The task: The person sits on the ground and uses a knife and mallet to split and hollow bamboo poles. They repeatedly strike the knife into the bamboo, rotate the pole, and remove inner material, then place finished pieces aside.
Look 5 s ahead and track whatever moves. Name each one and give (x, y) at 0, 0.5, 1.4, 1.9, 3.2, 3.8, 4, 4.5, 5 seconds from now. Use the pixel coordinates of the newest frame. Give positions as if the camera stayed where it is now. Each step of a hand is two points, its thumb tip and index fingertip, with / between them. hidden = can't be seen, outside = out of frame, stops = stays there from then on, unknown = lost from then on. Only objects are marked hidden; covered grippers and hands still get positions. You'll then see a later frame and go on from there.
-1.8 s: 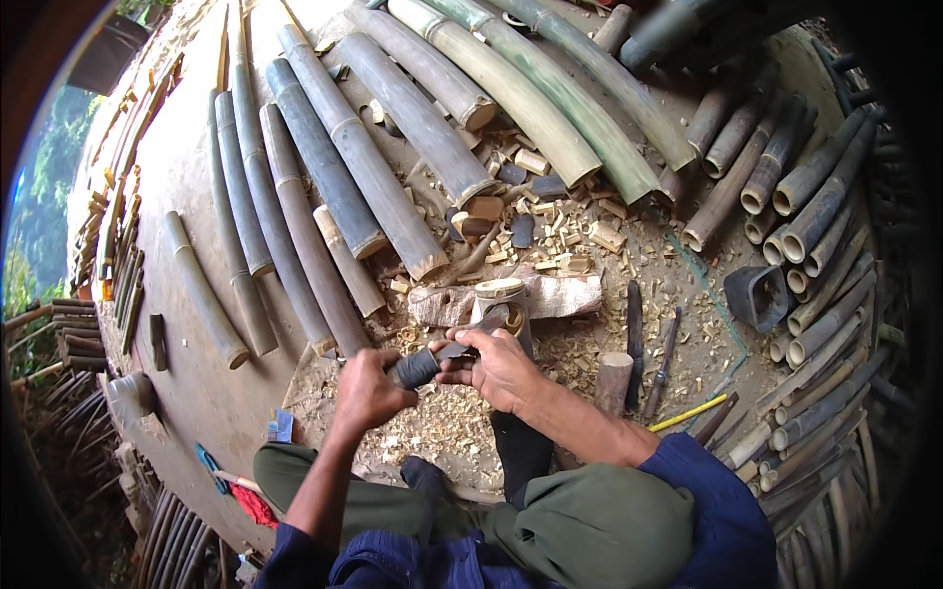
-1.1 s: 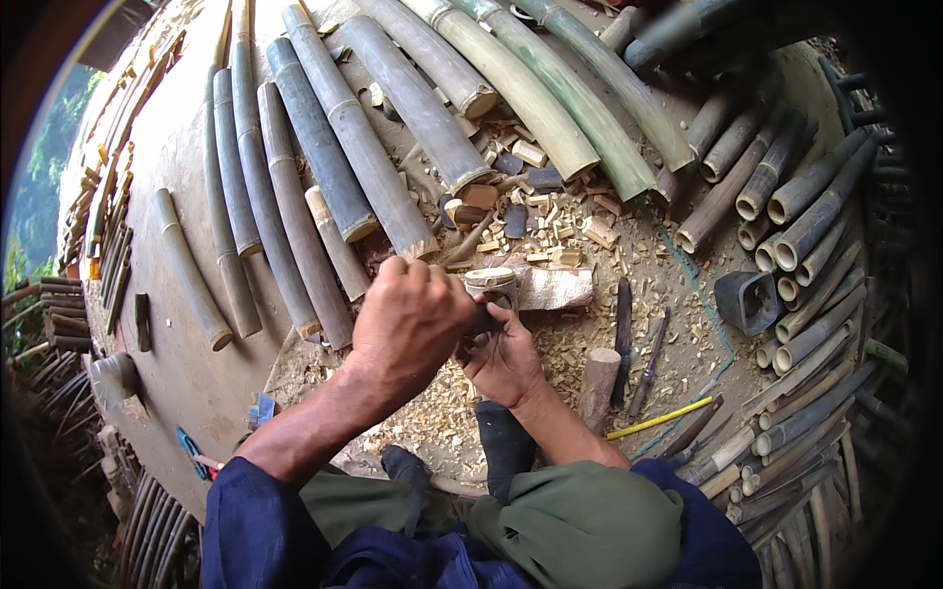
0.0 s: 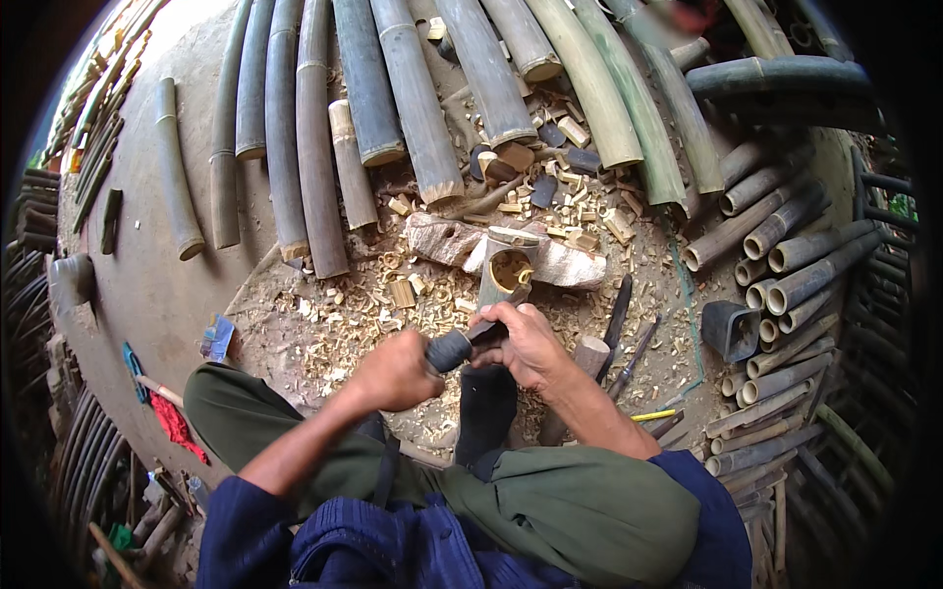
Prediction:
curved knife with black-wrapped handle: (451, 350) (455, 347) (592, 330) (563, 240) (622, 297) (590, 303) (600, 317) (589, 330) (581, 343)
left hand: (436, 382)/(421, 369) (462, 380)/(445, 356) (590, 348)/(633, 320) (575, 255)/(556, 176) (603, 309)/(631, 212) (584, 326)/(607, 256) (602, 331)/(614, 247) (576, 348)/(609, 288) (556, 365)/(597, 320)
right hand: (486, 307)/(473, 321) (482, 297)/(472, 316) (579, 309)/(578, 300) (549, 231)/(550, 220) (591, 306)/(585, 278) (564, 323)/(558, 289) (577, 333)/(563, 295) (558, 337)/(553, 299) (557, 350)/(565, 311)

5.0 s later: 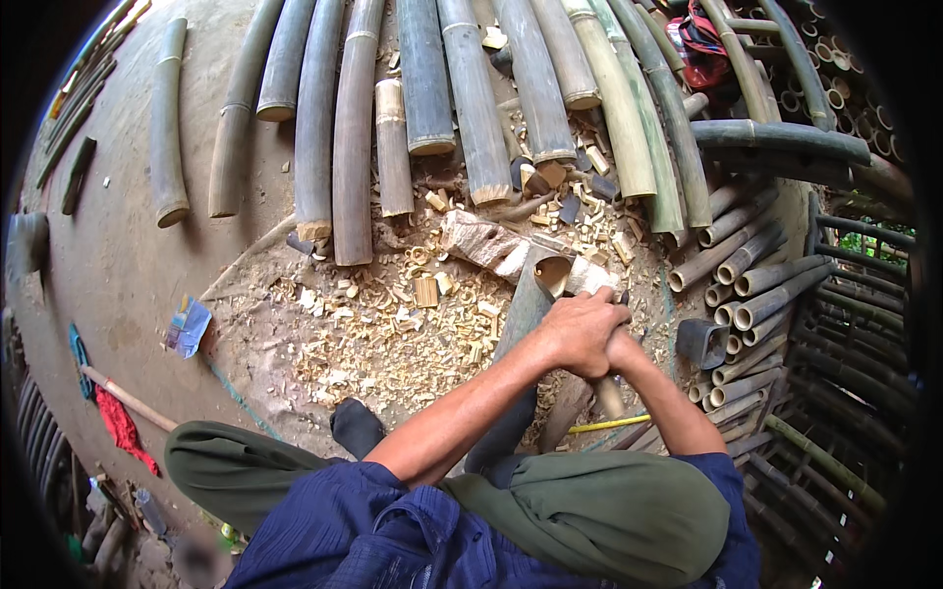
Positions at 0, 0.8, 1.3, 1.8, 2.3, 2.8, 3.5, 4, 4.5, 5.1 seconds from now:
curved knife with black-wrapped handle: (589, 346) (492, 285) (503, 376) (446, 298) (518, 369) (599, 261) (556, 339) (550, 364) (551, 348) (550, 367)
long brown bamboo pole: (354, 121) (354, 121) (354, 121) (354, 121) (354, 121) (354, 121) (354, 121) (354, 121) (354, 121) (345, 94)
left hand: (583, 363)/(614, 323) (466, 261)/(462, 255) (522, 400)/(491, 382) (443, 318)/(437, 300) (530, 408)/(528, 378) (604, 275)/(649, 228) (574, 359)/(606, 313) (498, 297)/(475, 258) (498, 321)/(482, 294) (362, 235)/(292, 233)
right hand: (558, 355)/(563, 319) (531, 279)/(501, 271) (533, 312)/(524, 338) (516, 275)/(490, 281) (535, 330)/(518, 329) (582, 257)/(588, 238) (539, 324)/(536, 310) (558, 334)/(558, 338) (559, 305)/(571, 285) (419, 306)/(422, 287)

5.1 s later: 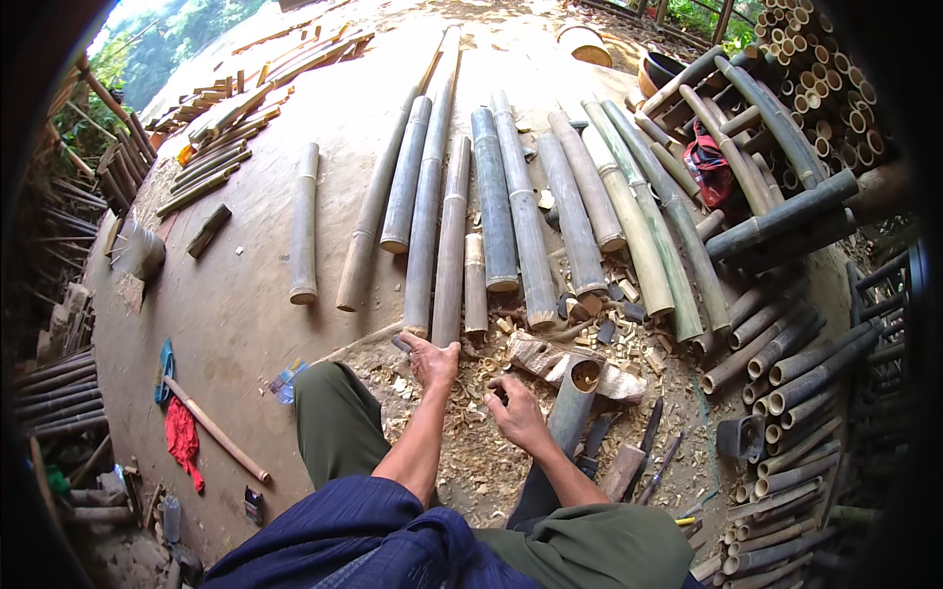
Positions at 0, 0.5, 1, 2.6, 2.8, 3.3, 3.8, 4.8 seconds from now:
long brown bamboo pole: (451, 240) (481, 258) (626, 238) (758, 401) (737, 405) (738, 380) (619, 360) (447, 321)
left hand: (453, 346)/(401, 334) (480, 335)/(478, 344) (608, 340)/(613, 293) (750, 459)/(783, 384) (738, 443)/(776, 373) (720, 432)/(753, 353) (643, 410)/(635, 269) (471, 300)/(443, 292)
right hand: (487, 394)/(492, 383) (496, 345)/(524, 327) (576, 387)/(593, 347) unknown

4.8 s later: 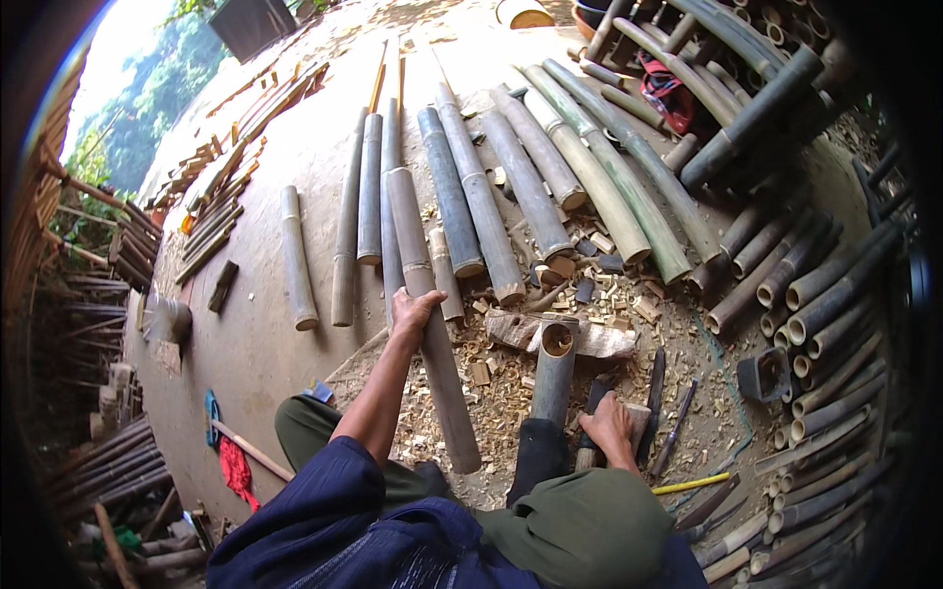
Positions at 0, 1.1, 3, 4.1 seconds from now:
curved knife with black-wrapped handle: (595, 420) (515, 387) (626, 394) (621, 379)
left hand: (443, 292)/(420, 290) (482, 402)/(478, 388) (625, 409)/(658, 379) (615, 395)/(636, 313)
right hand: (587, 417)/(610, 402) (555, 369)/(534, 380) (615, 399)/(622, 383) (619, 402)/(613, 382)

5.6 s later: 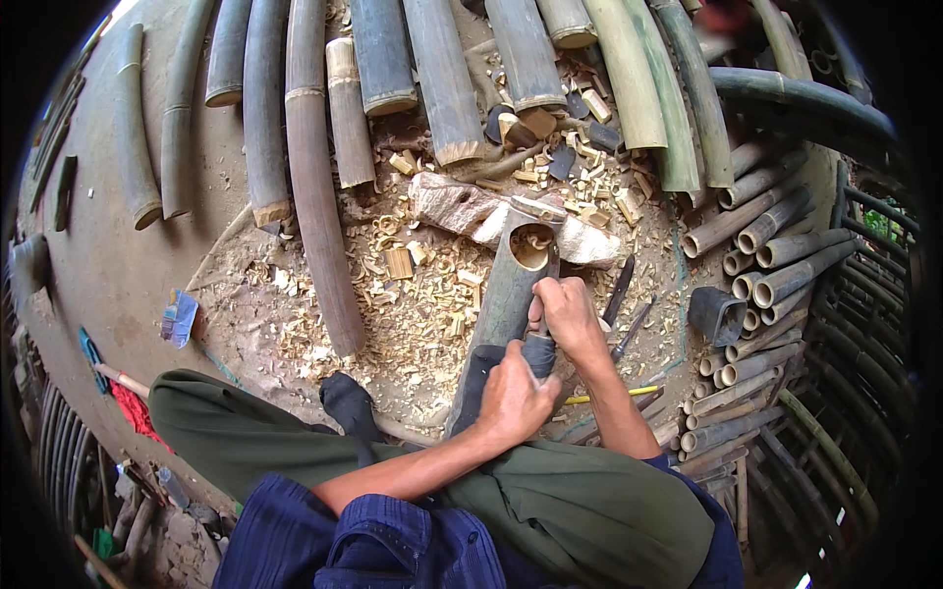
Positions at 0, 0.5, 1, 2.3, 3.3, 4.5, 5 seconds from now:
curved knife with black-wrapped handle: (539, 352) (451, 261) (531, 337) (551, 336) (530, 353) stops
thin chisel with wooden handle: (626, 339) (626, 339) (626, 339) (626, 339) (621, 344) (516, 272) (472, 277)
wooden club mallet: (569, 380) (569, 380) (569, 380) (569, 380) (569, 380) (564, 349) (607, 349)
left hand: (550, 377)/(517, 353) (415, 279)/(416, 253) (547, 399)/(553, 379) (549, 355)/(612, 315) (521, 376)/(524, 357) (515, 225)/(519, 207) (432, 216)/(452, 195)
right hand: (538, 285)/(533, 319) (514, 242)/(480, 244) (534, 321)/(515, 313) (533, 324)/(537, 286) (610, 350)/(614, 353) (540, 369)/(571, 367) (605, 389)/(584, 358)

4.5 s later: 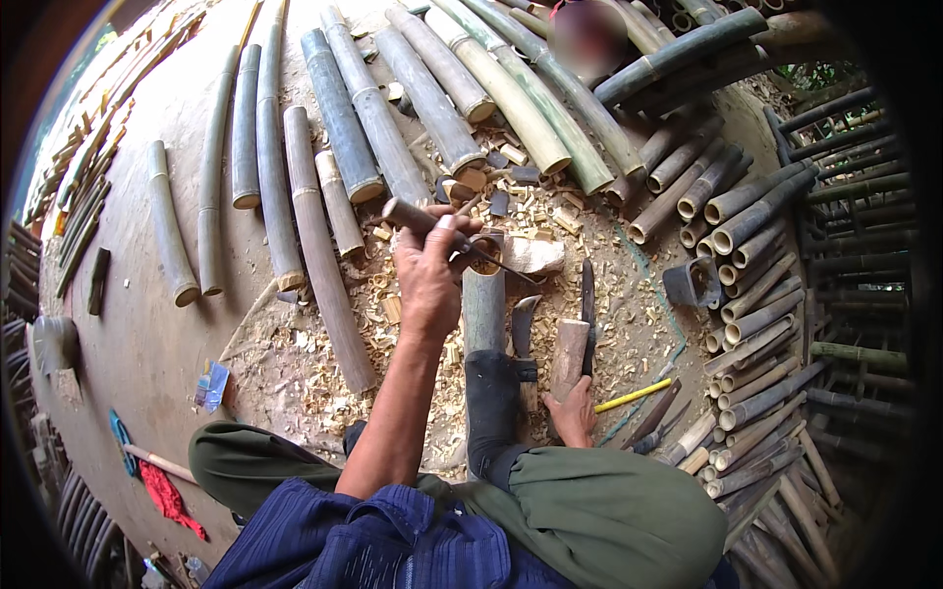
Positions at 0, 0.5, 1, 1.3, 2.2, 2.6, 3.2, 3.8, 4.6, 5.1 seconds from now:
thin chisel with wooden handle: (454, 240) (431, 257) (420, 239) (435, 232) (453, 264) (445, 273) hidden hidden (531, 261) (534, 280)
wooden club mallet: (567, 371) (579, 324) (545, 223) (407, 171) (405, 185) (402, 203) (399, 261) (447, 272) (615, 232) (652, 370)
left hand: (450, 219)/(454, 212) (400, 234)/(412, 222) (392, 208)/(405, 218) (435, 198)/(440, 208) (467, 240)/(479, 238) (455, 251)/(472, 243) (458, 255)/(450, 240) (457, 246)/(445, 222) (551, 258)/(542, 257) (575, 301)/(565, 289)
right hand: (548, 393)/(578, 385) (586, 349)/(564, 340) (557, 292)/(564, 167) (465, 239)/(389, 122) (467, 252)/(399, 148) (448, 276)/(389, 164) (472, 285)/(364, 235) (515, 295)/(415, 238) (605, 284)/(639, 219) (641, 391)/(665, 366)

